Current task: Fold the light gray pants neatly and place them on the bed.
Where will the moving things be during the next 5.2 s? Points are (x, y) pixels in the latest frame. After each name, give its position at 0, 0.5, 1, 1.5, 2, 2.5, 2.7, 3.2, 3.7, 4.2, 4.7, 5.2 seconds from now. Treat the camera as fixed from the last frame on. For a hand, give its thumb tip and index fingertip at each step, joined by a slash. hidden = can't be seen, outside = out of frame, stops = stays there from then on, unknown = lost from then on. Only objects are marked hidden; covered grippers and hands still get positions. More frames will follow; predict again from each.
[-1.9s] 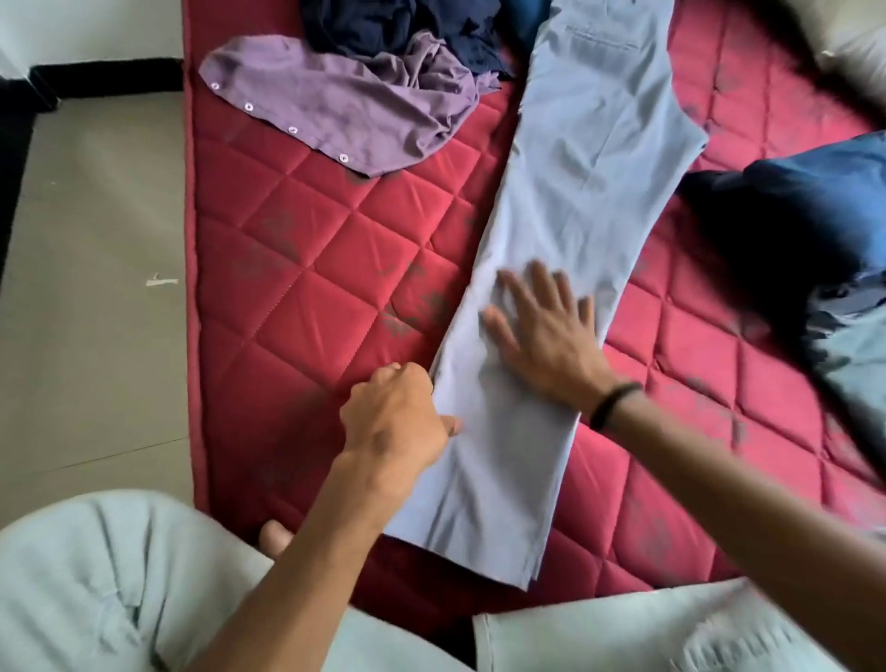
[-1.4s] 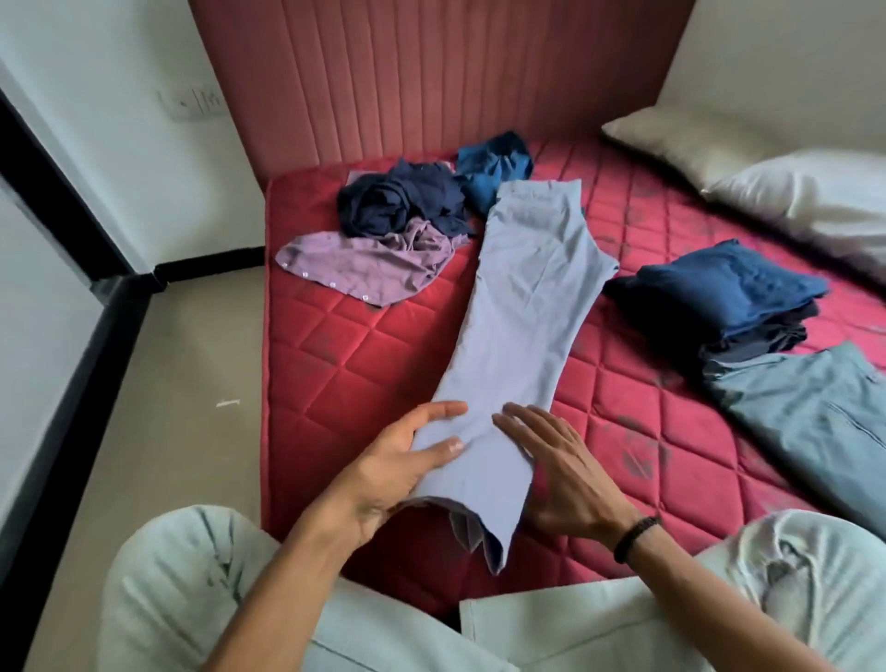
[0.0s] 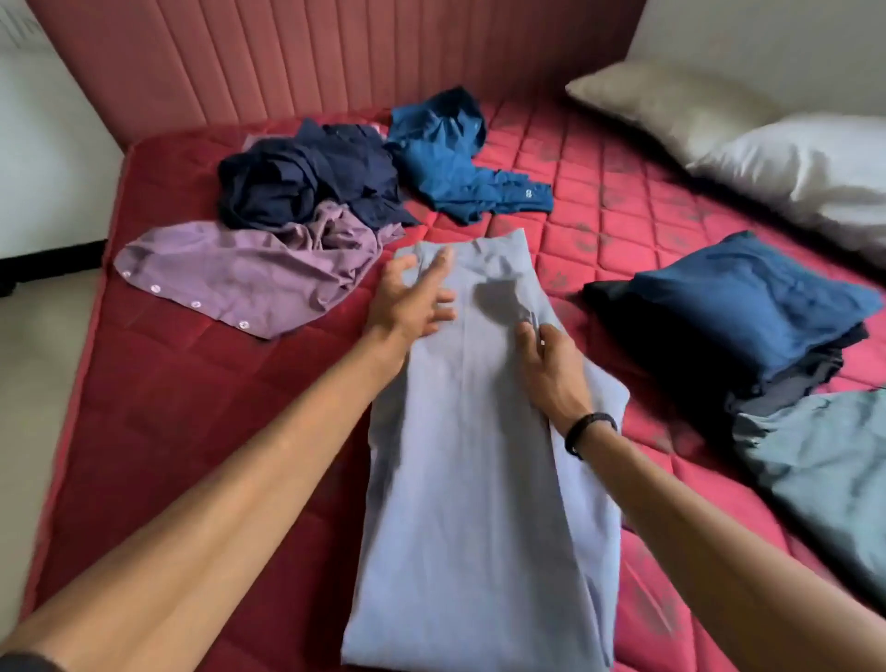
light gray pants: (485, 457) (489, 444) (501, 451) outside outside (436, 516) (433, 532) (433, 532) (445, 546) (386, 455) (466, 554) (816, 412)
left hand: (455, 246)/(432, 255) (464, 381)/(447, 353) (388, 619)/(431, 538) outside (319, 424)/(328, 421) (356, 394)/(334, 377) (405, 422)/(391, 369) (402, 460)/(376, 416) (417, 529)/(382, 515) (204, 482)/(186, 437) (451, 617)/(357, 588) outside/(885, 398)
right hand: (528, 324)/(533, 357) (501, 354)/(529, 353) (554, 622)/(517, 566) outside (539, 418)/(563, 450) (489, 378)/(508, 393) (479, 387)/(493, 353) (465, 454)/(477, 397) (395, 473)/(447, 478) (555, 446)/(537, 470) (581, 546)/(583, 552) outside

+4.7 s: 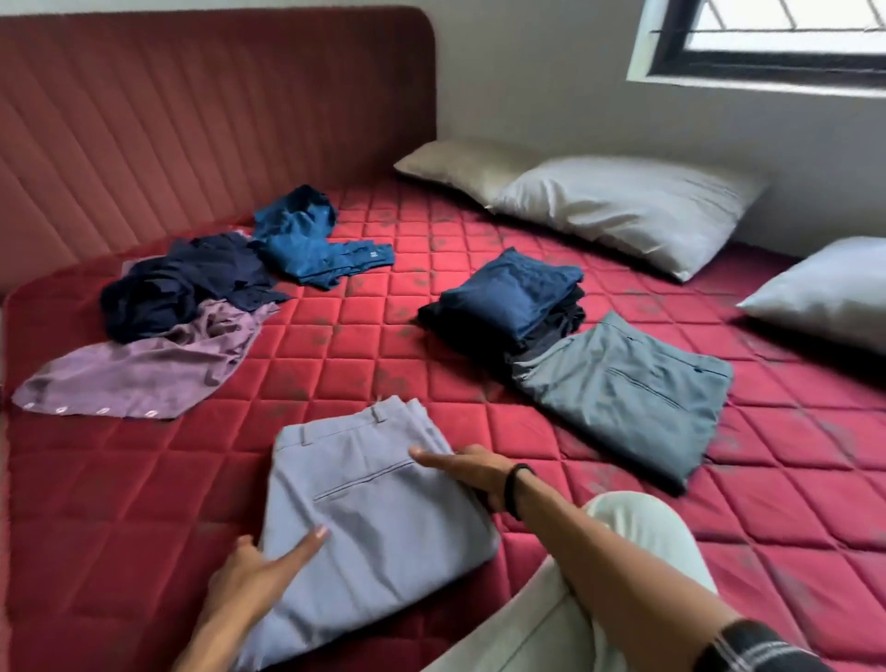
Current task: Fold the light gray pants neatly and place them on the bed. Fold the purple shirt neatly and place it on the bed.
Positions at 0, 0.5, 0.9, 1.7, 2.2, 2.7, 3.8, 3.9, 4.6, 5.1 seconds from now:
light gray pants: (367, 520) (556, 346) (622, 402) (599, 374) stops
purple shirt: (152, 369) (152, 369) (152, 369) (152, 369) (152, 369) (152, 369) (335, 529) (347, 533) (349, 452) (337, 487)
navy blue shirt: (187, 281) (187, 281) (187, 281) (187, 281) (187, 281) (187, 281) (187, 281) (187, 281) (251, 215) (259, 282)
left hand: (330, 529)/(279, 557) (535, 328)/(508, 324) (574, 370)/(572, 342) (578, 445)/(572, 401) (338, 465)/(314, 435) (185, 416)/(179, 412) (249, 489)/(182, 478) (243, 478)/(175, 470) (256, 457)/(159, 445) (192, 427)/(198, 429)
right hand: (405, 462)/(432, 478) (643, 331)/(647, 341) (694, 410)/(697, 412) (595, 438)/(597, 406) (373, 515)/(369, 475) (197, 420)/(211, 402) (273, 549)/(268, 508) (247, 461)/(251, 388) (198, 336)/(218, 308) (277, 533)/(268, 520)

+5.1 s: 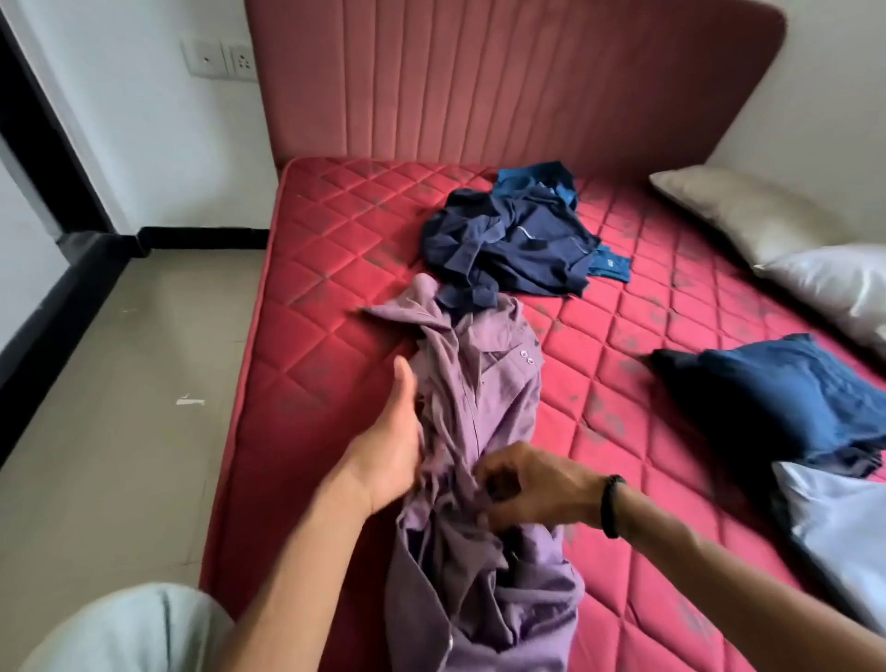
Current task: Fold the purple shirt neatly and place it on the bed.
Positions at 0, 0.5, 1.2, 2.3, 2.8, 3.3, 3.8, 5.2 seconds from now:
purple shirt: (478, 478) (541, 527) (633, 526) (571, 577) (549, 564) (602, 529) (666, 528) (728, 518)
left hand: (464, 382)/(442, 377) (458, 410)/(455, 375) (621, 618)/(602, 564) (522, 433)/(525, 460) (353, 376)/(366, 386) (461, 416)/(414, 365) (544, 523)/(517, 434) (592, 451)/(584, 449)
right hand: (486, 533)/(492, 519) (635, 416)/(633, 398) (594, 473)/(588, 428) (565, 515)/(587, 527) (627, 474)/(617, 468) (542, 581)/(536, 526) (862, 473)/outside (784, 385)/(785, 380)

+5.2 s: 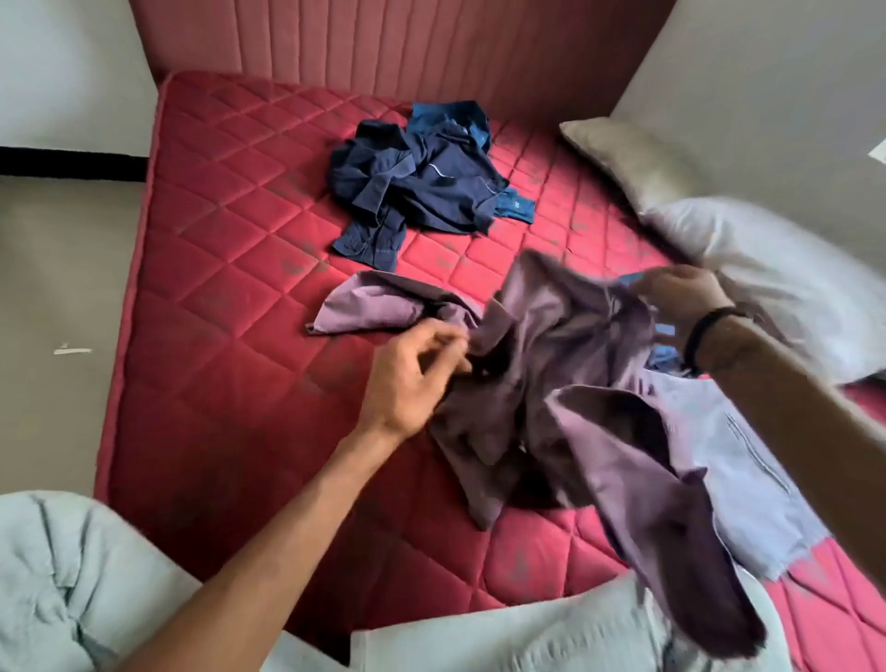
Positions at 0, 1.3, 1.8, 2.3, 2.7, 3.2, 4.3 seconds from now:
purple shirt: (568, 388) (457, 421) (452, 412) (506, 470) outside hidden hidden
left hand: (469, 345)/(463, 346) (234, 298)/(203, 267) (380, 412)/(381, 397) (491, 295)/(501, 308) unknown
right hand: (621, 287)/(625, 285) (512, 404)/(531, 375) (589, 358)/(582, 353) (448, 421)/(481, 285) unknown

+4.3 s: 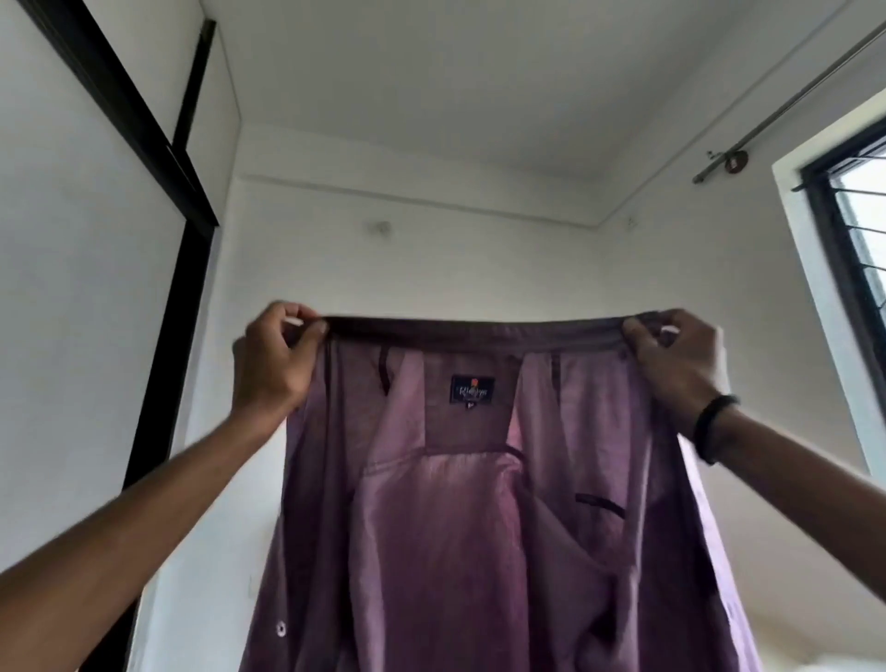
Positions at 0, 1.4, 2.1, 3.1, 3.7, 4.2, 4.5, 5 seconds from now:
purple shirt: (478, 527) outside outside outside outside outside outside outside
left hand: (320, 315)/(315, 313) outside outside outside outside outside outside outside
right hand: (629, 311)/(635, 315) outside outside outside outside outside outside outside

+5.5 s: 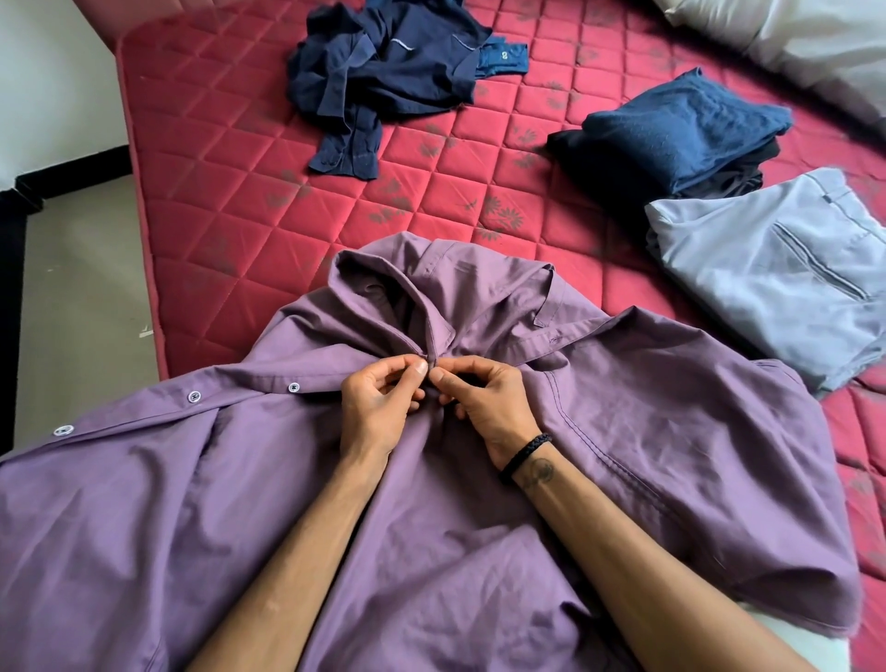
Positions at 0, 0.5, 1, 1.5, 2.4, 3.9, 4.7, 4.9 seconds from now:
purple shirt: (436, 499) (434, 502) (436, 504) (436, 504) (438, 501) (415, 477) outside hidden
left hand: (418, 363)/(422, 359) (426, 359)/(428, 362) (422, 352)/(427, 366) (421, 369)/(424, 363) (425, 360)/(423, 361) (383, 244)/(395, 234) unknown
right hand: (434, 374)/(435, 370) (424, 371)/(426, 375) (420, 374)/(436, 372) (444, 372)/(441, 375) (439, 366)/(433, 367) (466, 313)/(471, 310) unknown

